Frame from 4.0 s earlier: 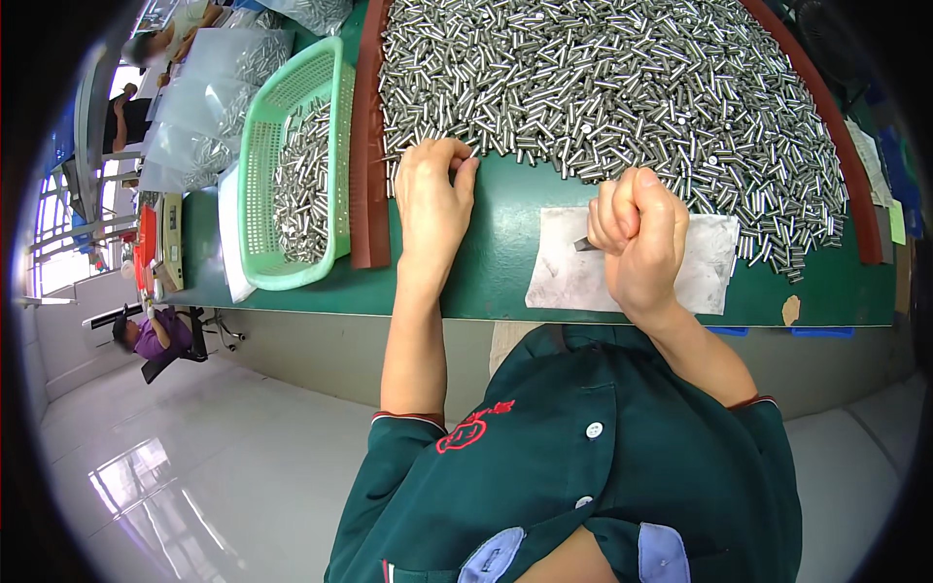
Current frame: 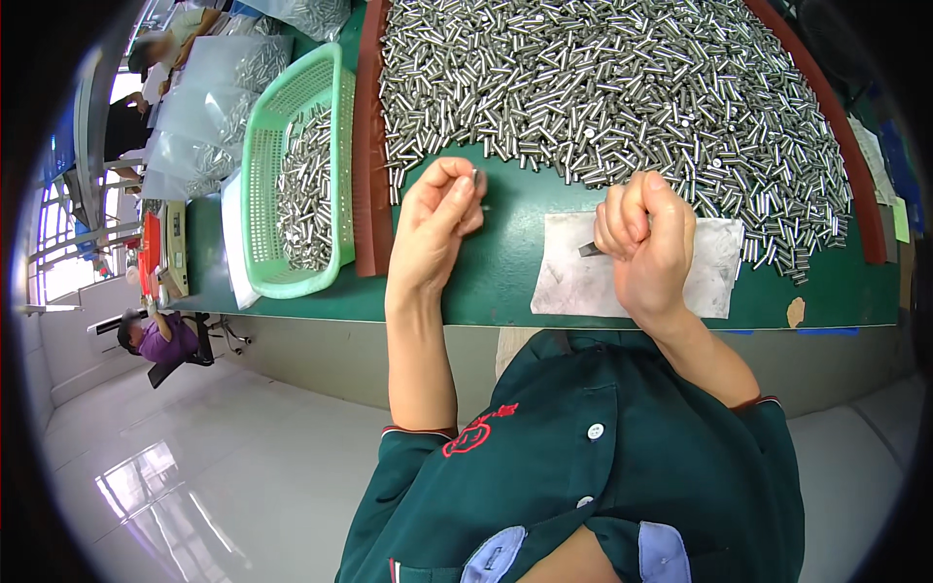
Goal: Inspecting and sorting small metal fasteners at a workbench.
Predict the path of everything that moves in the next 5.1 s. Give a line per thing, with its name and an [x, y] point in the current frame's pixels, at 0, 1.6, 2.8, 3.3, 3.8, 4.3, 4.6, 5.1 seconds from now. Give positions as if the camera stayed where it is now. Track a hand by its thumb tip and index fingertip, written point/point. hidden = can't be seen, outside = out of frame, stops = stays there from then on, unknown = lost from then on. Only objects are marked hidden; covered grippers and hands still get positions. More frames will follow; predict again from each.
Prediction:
handful of steel pins: [475, 178] hidden [452, 191] [459, 186] [466, 181] [473, 176] [472, 175] [464, 172]
left hand: [469, 179]/[472, 174] [472, 171]/[469, 162] [495, 191]/[482, 164] [450, 159]/[460, 166] [486, 179]/[478, 170] [469, 175]/[476, 169] [456, 164]/[480, 161] [498, 159]/[469, 157]

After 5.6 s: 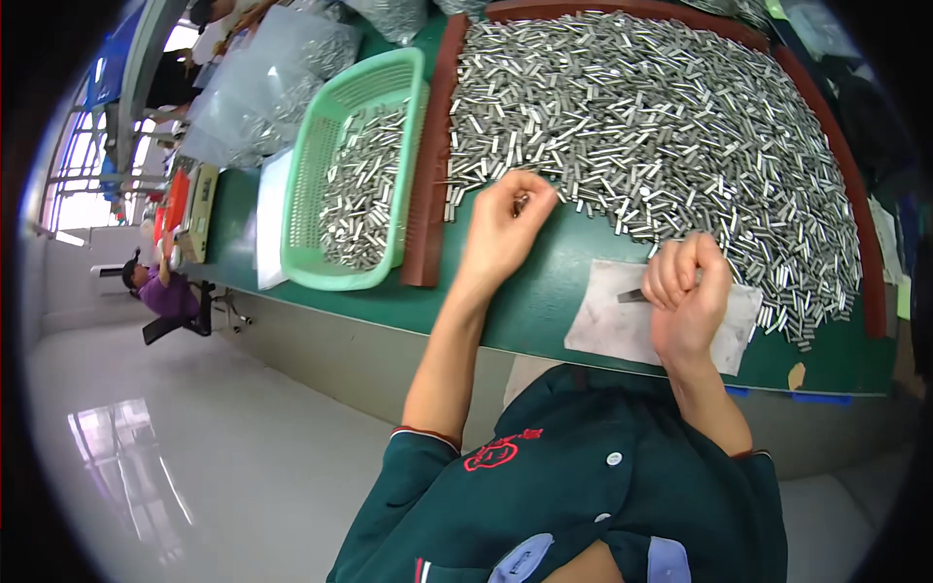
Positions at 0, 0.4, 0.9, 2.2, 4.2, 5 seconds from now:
handful of steel pins: [519, 203] [534, 208] hidden [526, 220] hidden hidden
left hand: [544, 194]/[540, 198] [539, 203]/[554, 200] [520, 187]/[531, 205] [512, 192]/[538, 204] [520, 191]/[530, 207] [552, 201]/[540, 194]

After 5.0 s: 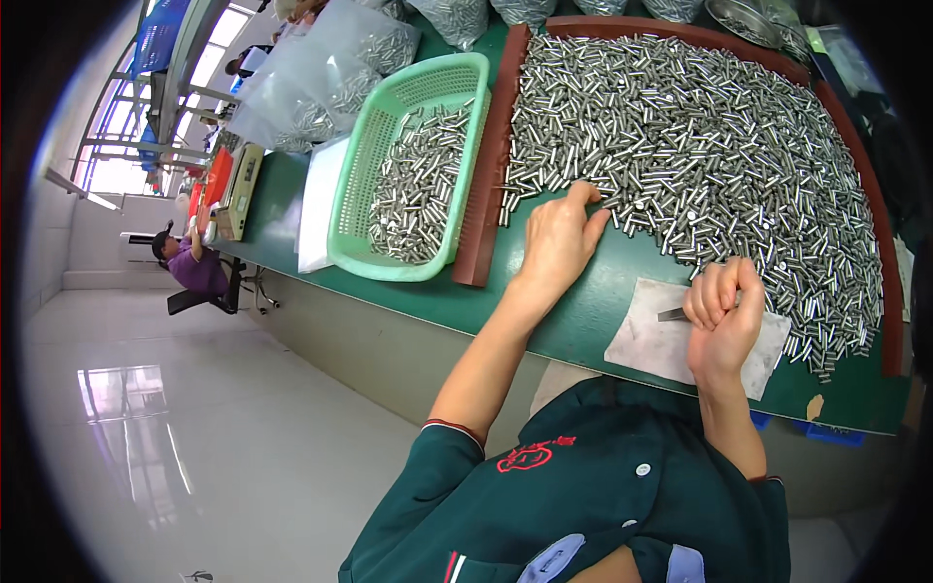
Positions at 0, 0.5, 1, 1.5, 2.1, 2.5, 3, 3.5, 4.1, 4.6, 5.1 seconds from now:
handful of steel pins: hidden hidden [565, 234] [574, 235] [584, 235] [599, 235] hidden hidden hidden hidden hidden
left hand: [599, 214]/[587, 206] [597, 216]/[588, 222] [603, 229]/[600, 224] [631, 249]/[627, 242] [609, 234]/[614, 225] [606, 230]/[619, 229] [637, 312]/[636, 300] [419, 174]/[404, 155] [587, 209]/[586, 203] [598, 222]/[602, 217] [598, 225]/[599, 214]

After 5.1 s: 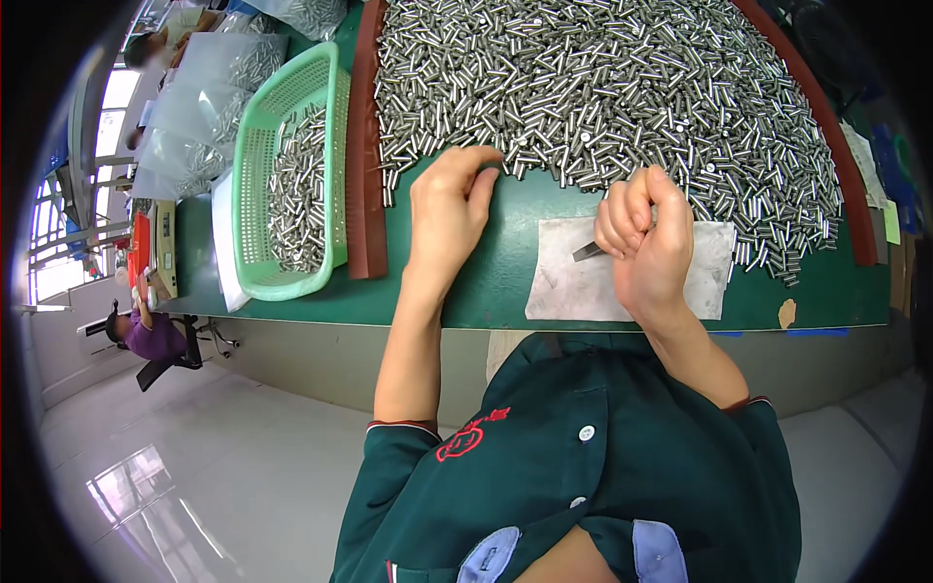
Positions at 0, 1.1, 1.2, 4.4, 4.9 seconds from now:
handful of steel pins: hidden [469, 192] [469, 192] [476, 184] [494, 172]
left hand: [490, 176]/[487, 164] [474, 164]/[486, 171] [476, 163]/[485, 173] [504, 174]/[505, 165] [486, 165]/[507, 156]

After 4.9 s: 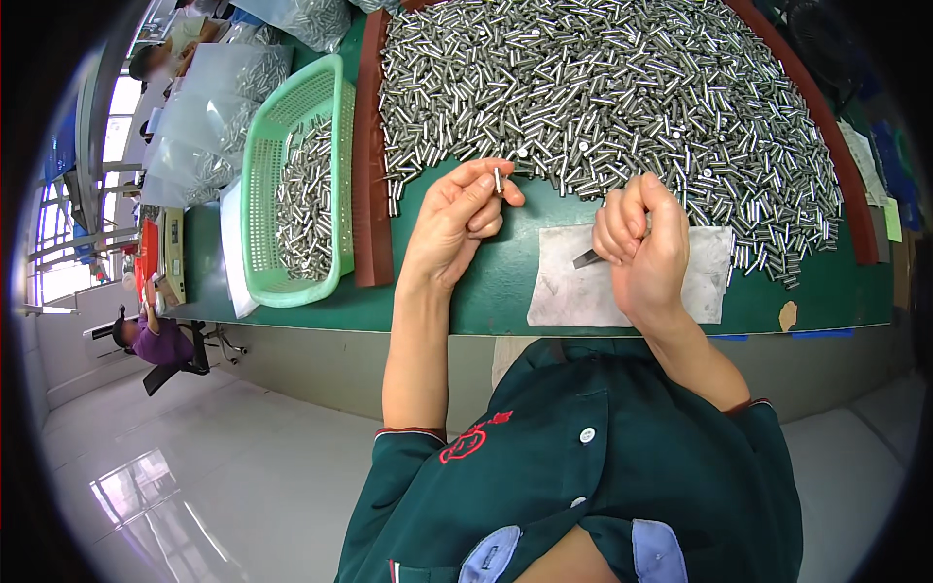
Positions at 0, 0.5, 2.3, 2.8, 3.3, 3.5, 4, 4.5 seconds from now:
handful of steel pins: [496, 182] [477, 194] [484, 185] [479, 192] [473, 199] [472, 201] [478, 174] [467, 200]
left hand: [487, 175]/[507, 166] [468, 174]/[475, 177] [470, 165]/[492, 170] [513, 178]/[498, 175] [466, 167]/[477, 160] [464, 160]/[479, 168] [466, 168]/[483, 162] [458, 160]/[484, 162]

